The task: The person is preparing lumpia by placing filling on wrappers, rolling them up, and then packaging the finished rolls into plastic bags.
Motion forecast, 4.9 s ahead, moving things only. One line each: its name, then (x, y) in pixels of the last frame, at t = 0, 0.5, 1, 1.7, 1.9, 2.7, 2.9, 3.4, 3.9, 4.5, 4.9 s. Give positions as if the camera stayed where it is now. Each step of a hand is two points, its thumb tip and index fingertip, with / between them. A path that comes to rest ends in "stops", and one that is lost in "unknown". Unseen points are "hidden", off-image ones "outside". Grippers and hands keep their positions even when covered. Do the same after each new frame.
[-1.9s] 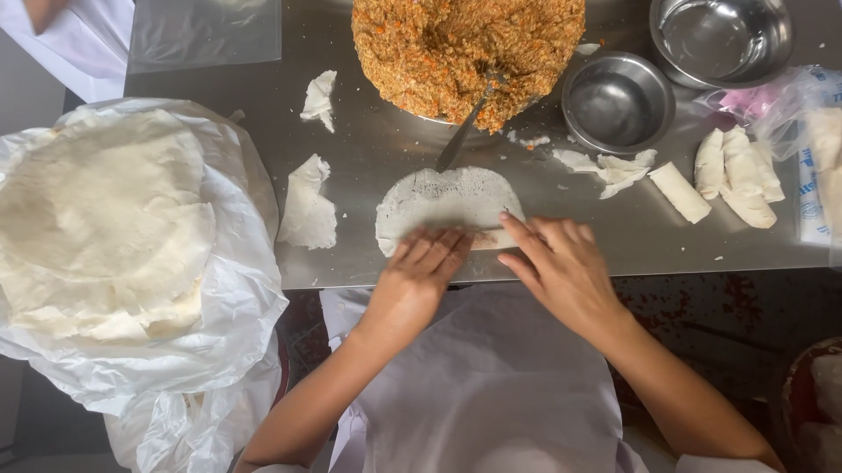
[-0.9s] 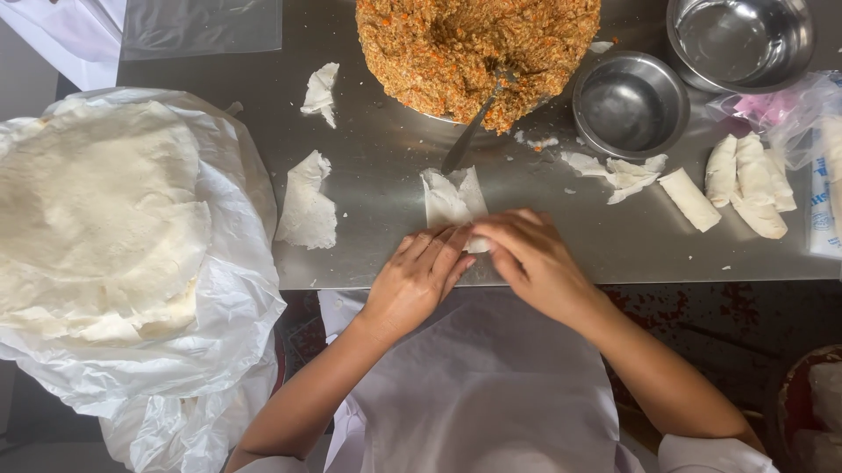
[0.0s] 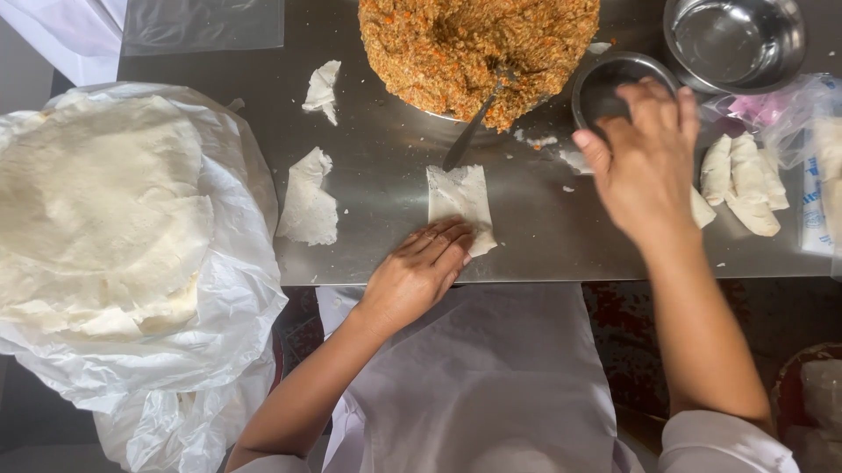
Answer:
white lumpia wrapper / roll: (460, 214) (458, 215) (459, 219) (455, 201) (456, 201) (454, 179) (452, 183) (473, 268) (647, 218) (653, 225) (653, 225)
white lumpia wrapper / roll: hidden hidden hidden hidden hidden hidden hidden hidden hidden outside (464, 267)
left hand: (467, 254)/(471, 240) (470, 257)/(471, 244) (464, 258)/(470, 225) (445, 230)/(451, 216) (447, 217)/(445, 202) (436, 185)/(434, 188) (440, 189)/(438, 187) (459, 278)/(455, 245) (161, 222)/(130, 206) outside (408, 275)/(411, 259)
right hand: (575, 139)/(599, 143) (522, 188)/(482, 169) (489, 254)/(467, 215) (475, 226)/(462, 218) (469, 211)/(468, 201) (464, 189)/(465, 176) (467, 195)/(468, 183) (494, 277)/(477, 244) (637, 234)/(654, 211) (605, 254)/(604, 233) (494, 277)/(474, 234)

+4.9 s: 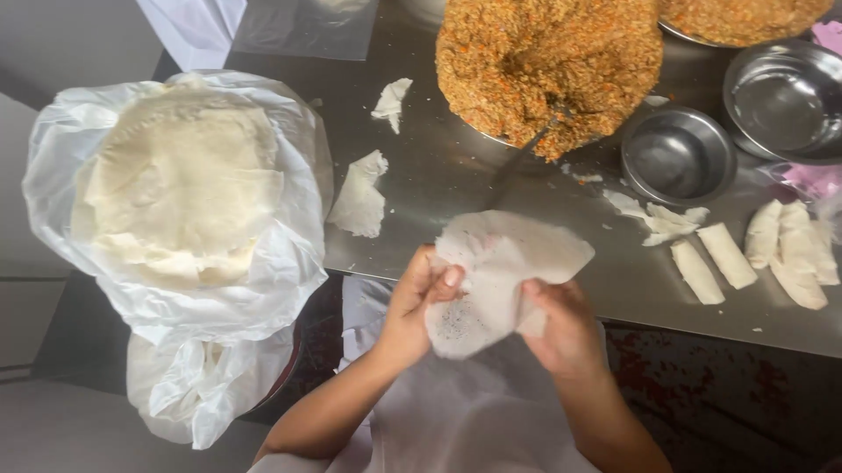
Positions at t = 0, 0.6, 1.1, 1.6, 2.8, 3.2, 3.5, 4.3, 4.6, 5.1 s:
white lumpia wrapper / roll: (500, 276) (526, 254) (500, 255) stops
metal fork: (529, 147) (529, 147) (529, 147) (529, 147) (647, 129) (630, 248) (625, 239) (647, 177) (640, 119) (527, 129)
portion of orange filling: hidden hidden hidden hidden (553, 132) (493, 272) (493, 269) stops
left hand: (451, 268)/(455, 255) (465, 247)/(480, 245) (462, 291)/(483, 283) (461, 295)/(471, 291) (459, 290)/(470, 284) (456, 288)/(454, 295) (459, 293)/(455, 298) (459, 297)/(451, 304) (457, 296)/(453, 303) (472, 309)/(468, 310)
right hand: (529, 287)/(516, 246) (585, 268)/(567, 256) (632, 178)/(659, 180) (482, 247)/(486, 189) (656, 116)/(642, 127) (621, 241)/(608, 245) (614, 228)/(600, 231) (644, 176)/(632, 174) (637, 109)/(620, 119) (550, 220)/(523, 208)

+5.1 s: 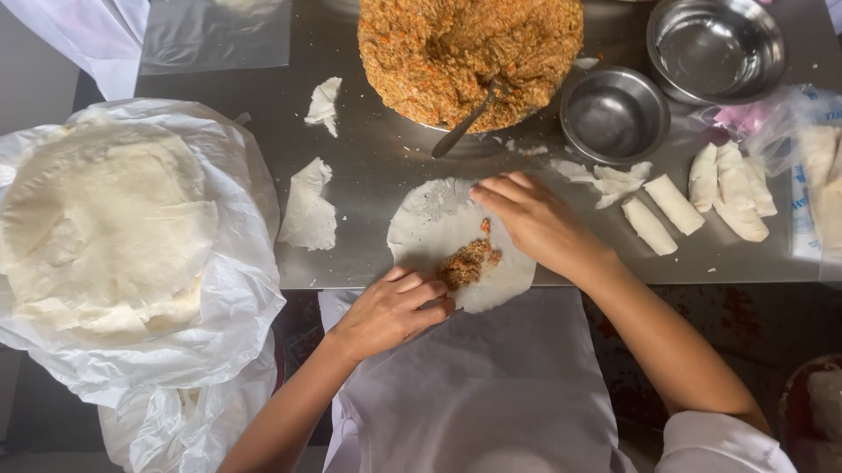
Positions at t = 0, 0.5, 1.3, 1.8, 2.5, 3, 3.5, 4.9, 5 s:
white lumpia wrapper / roll: (462, 244) (462, 241) (461, 229) (458, 222) (459, 220) (459, 223) (460, 224) (459, 219) (461, 216)
left hand: (445, 309)/(442, 310) (449, 305)/(445, 305) (452, 278)/(459, 267) (451, 262)/(466, 247) (458, 263)/(460, 246) (464, 265)/(463, 251) (451, 269)/(458, 236) (447, 223)/(441, 228) (444, 220)/(443, 223)
right hand: (508, 205)/(479, 198) (519, 235)/(497, 232) (491, 275)/(475, 260) (508, 261)/(483, 250) (497, 230)/(495, 210) (473, 233)/(463, 187) (480, 255)/(458, 222) (469, 234)/(469, 215) (469, 231)/(465, 208)

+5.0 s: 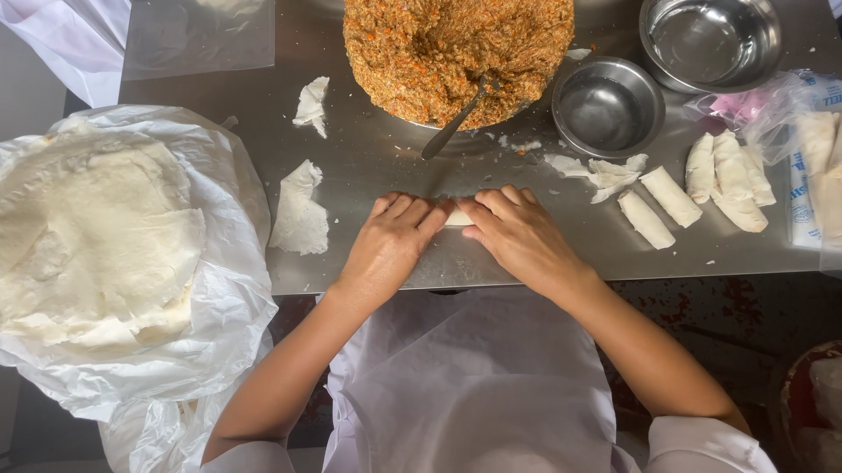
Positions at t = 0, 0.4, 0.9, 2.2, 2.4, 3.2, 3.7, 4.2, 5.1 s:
white lumpia wrapper / roll: (645, 219) (645, 219) (645, 219) (633, 216) (610, 233) (603, 226) (626, 236) (596, 242) (448, 259)
white lumpia wrapper / roll: (457, 214) (452, 204) (499, 273) (626, 228) (617, 243) (600, 237) (630, 248) (592, 254) (444, 280)
white lumpia roll: (671, 196) (671, 196) (671, 196) (671, 196) (671, 196) (680, 195) (632, 222) (605, 231) (455, 238)
clear plastic bag of lumpia rolls: (817, 173) (817, 173) (817, 173) (817, 173) (817, 173) (817, 173) (817, 173) (817, 173) outside
left hand: (438, 220)/(438, 222) (434, 210)/(439, 212) (475, 281)/(489, 254) (629, 218)/(620, 187) (624, 196)/(623, 169) (611, 189)/(607, 164) (633, 197)/(631, 159) (607, 199)/(611, 178) (422, 225)/(428, 205)
right hand: (465, 229)/(460, 206) (468, 212)/(457, 195) (504, 267)/(487, 224) (632, 241)/(667, 194) (596, 260)/(627, 204) (711, 192)/(728, 159) (663, 231)/(665, 201) (816, 244)/(811, 237) outside

